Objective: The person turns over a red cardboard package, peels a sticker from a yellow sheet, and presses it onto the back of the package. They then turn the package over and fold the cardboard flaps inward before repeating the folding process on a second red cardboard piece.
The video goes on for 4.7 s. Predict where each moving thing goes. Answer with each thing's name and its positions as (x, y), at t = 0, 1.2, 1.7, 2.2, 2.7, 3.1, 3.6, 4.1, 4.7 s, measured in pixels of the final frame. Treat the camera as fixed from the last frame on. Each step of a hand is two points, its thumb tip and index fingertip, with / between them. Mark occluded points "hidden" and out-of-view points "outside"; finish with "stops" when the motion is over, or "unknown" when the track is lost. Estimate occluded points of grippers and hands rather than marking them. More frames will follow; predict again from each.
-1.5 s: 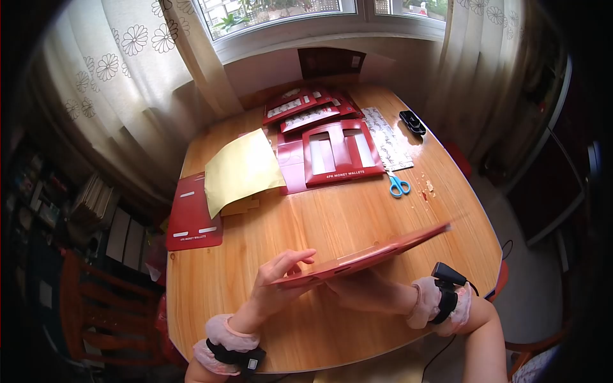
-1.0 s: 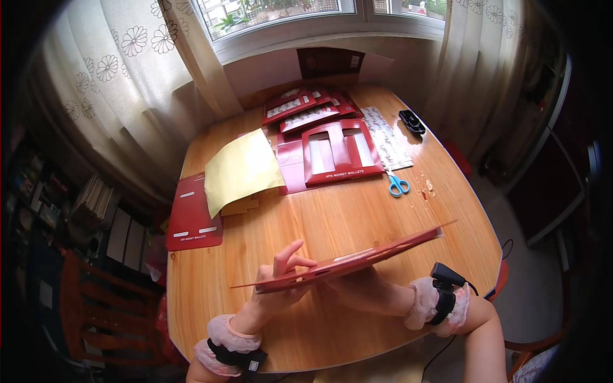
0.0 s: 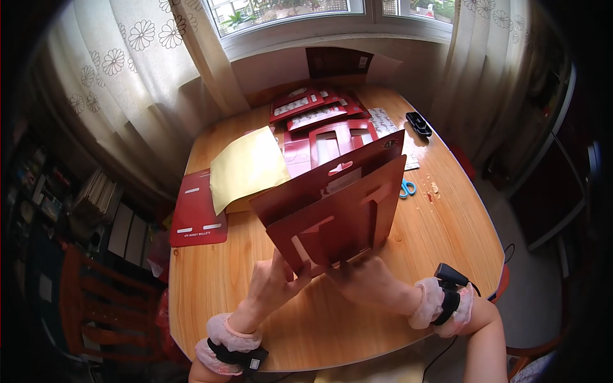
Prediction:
red cardboard money wallet package: (335, 211) (322, 212) (299, 205) (305, 209) (327, 226) (332, 235) (348, 252) (314, 224) (295, 214)
left hand: (308, 267)/(293, 241) (313, 273)/(304, 262) (284, 260)/(281, 249) (286, 262)/(277, 249) (306, 278)/(303, 265) (302, 277)/(299, 260) (295, 282)/(310, 257) (299, 272)/(294, 262) (280, 252)/(263, 234)
right hand: (341, 275)/(333, 261) (337, 278)/(327, 269) (373, 227)/(368, 219) (362, 247)/(353, 228) (367, 245)/(368, 234) (365, 254)/(358, 236) (358, 258)/(351, 244) (361, 255)/(356, 238) (351, 246)/(350, 239)

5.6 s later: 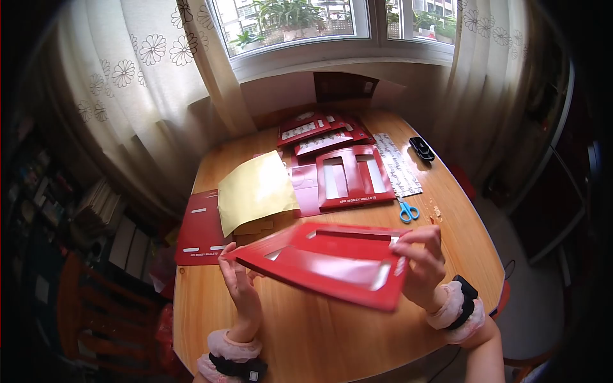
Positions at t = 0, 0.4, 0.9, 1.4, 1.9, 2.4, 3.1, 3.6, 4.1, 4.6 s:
red cardboard money wallet package: (330, 262) (314, 225) (326, 272) (337, 322) (325, 306) (323, 303) (326, 308) (337, 309) (339, 314) (345, 311)
left hand: (229, 258)/(232, 245) (241, 262)/(268, 244) (215, 248)/(239, 243) (300, 275)/(303, 256) (280, 263)/(274, 241) (275, 265)/(269, 251) (272, 261)/(269, 262) (288, 268)/(282, 262) (284, 266)/(278, 268) (252, 251)/(259, 244)
right hand: (385, 260)/(385, 254) (369, 254)/(363, 243) (377, 237)/(365, 240) (359, 273)/(348, 270) (363, 259)/(356, 243) (362, 257)/(363, 236) (364, 255)/(366, 241) (369, 251)/(365, 241) stops

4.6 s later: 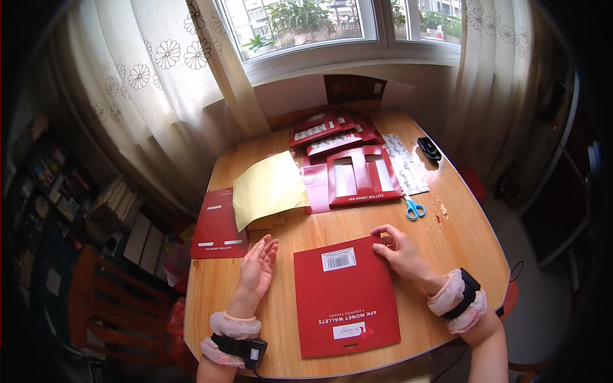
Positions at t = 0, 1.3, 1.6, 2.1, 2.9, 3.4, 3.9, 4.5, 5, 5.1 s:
yellow sticker sheet: (269, 188) (282, 197) (306, 215) (335, 225) (339, 220) (345, 221) (345, 222) (337, 224) stops
left hand: (261, 242)/(268, 236) (285, 225)/(282, 220) (314, 245)/(311, 227) (321, 259)/(323, 236) (335, 254)/(342, 252) (343, 259)/(348, 257) (344, 256)/(348, 257) (353, 264)/(356, 257) stops
right hand: (373, 246)/(372, 236) (385, 242)/(380, 232) (379, 243)/(375, 238) (387, 235)/(388, 216) (379, 247)/(380, 240) (366, 262)/(362, 251) (368, 259)/(365, 251) (364, 261)/(365, 254) (364, 261)/(367, 260) (364, 260)/(368, 260)

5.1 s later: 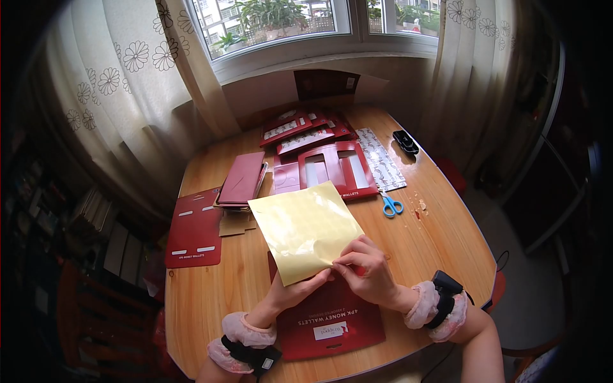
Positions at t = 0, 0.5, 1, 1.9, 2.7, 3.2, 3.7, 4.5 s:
yellow sticker sheet: (306, 230) (307, 228) (307, 232) (308, 229) (310, 230) (307, 227) (313, 227) (325, 224)
left hand: (326, 271)/(330, 262) (325, 271)/(329, 261) (327, 272)/(331, 262) (327, 272)/(331, 263) (329, 273)/(332, 262) (325, 270)/(328, 262) (325, 269)/(329, 261) (313, 256)/(324, 253)

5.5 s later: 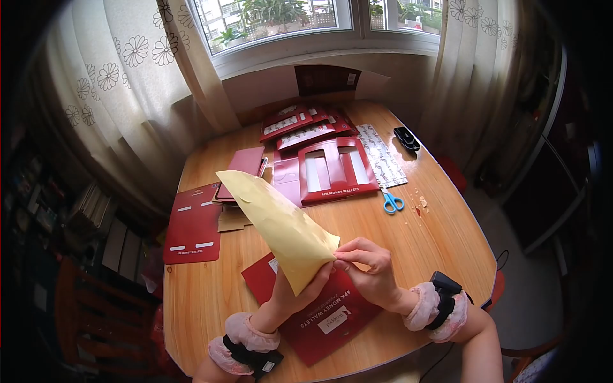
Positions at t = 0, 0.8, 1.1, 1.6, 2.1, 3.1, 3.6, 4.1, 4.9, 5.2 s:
yellow sticker sheet: (285, 230) (289, 231) (291, 228) (290, 229) (292, 223) (250, 169) (273, 191) (264, 187) (258, 185) (258, 185)
small clear sticker: hidden hidden hidden hidden (338, 253) (333, 253) (329, 259) (331, 264) hidden hidden
left hand: (329, 267)/(329, 257) (327, 266)/(329, 257) (326, 268)/(326, 251) (324, 267)/(325, 252) (326, 268)/(324, 250) (235, 213)/(242, 210) (249, 215)/(252, 206) (244, 215)/(252, 216) (274, 266)/(258, 261) (279, 265)/(279, 256)
right hand: (338, 262)/(336, 255) (340, 257)/(335, 257) (340, 256)/(336, 256) (337, 259)/(334, 256) (340, 253)/(338, 254) (369, 227)/(348, 232) (355, 239)/(338, 244) (351, 242)/(334, 249) (353, 237)/(341, 237) (357, 228)/(343, 230)

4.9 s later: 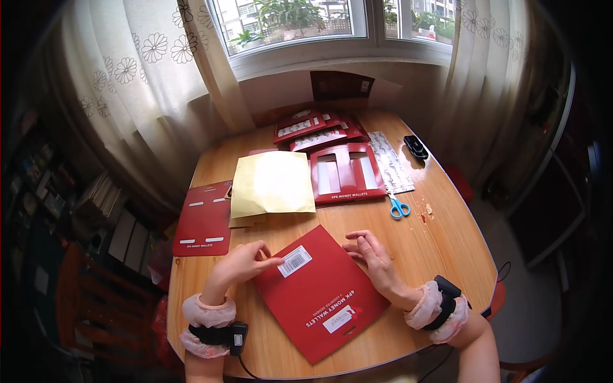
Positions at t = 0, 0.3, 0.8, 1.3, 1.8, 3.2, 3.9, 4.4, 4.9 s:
red cardboard money wallet package: (319, 292) (319, 296) (337, 311) (334, 313) (333, 318) (333, 317) (331, 318) (330, 317) (325, 311)
left hand: (282, 263)/(266, 258) (286, 262)/(287, 254) (311, 278)/(314, 261) (313, 275)/(315, 268) (316, 277)/(320, 271) (318, 276)/(320, 273) (315, 273)/(319, 271) (313, 272)/(316, 269) (304, 265)/(308, 263)
right hand: (360, 238)/(348, 238) (364, 230)/(351, 231) (371, 231)/(345, 251) (375, 228)/(358, 256) (355, 242)/(352, 260) (334, 269)/(335, 267) (331, 277)/(332, 271) (331, 275)/(325, 260) (334, 282)/(326, 269)

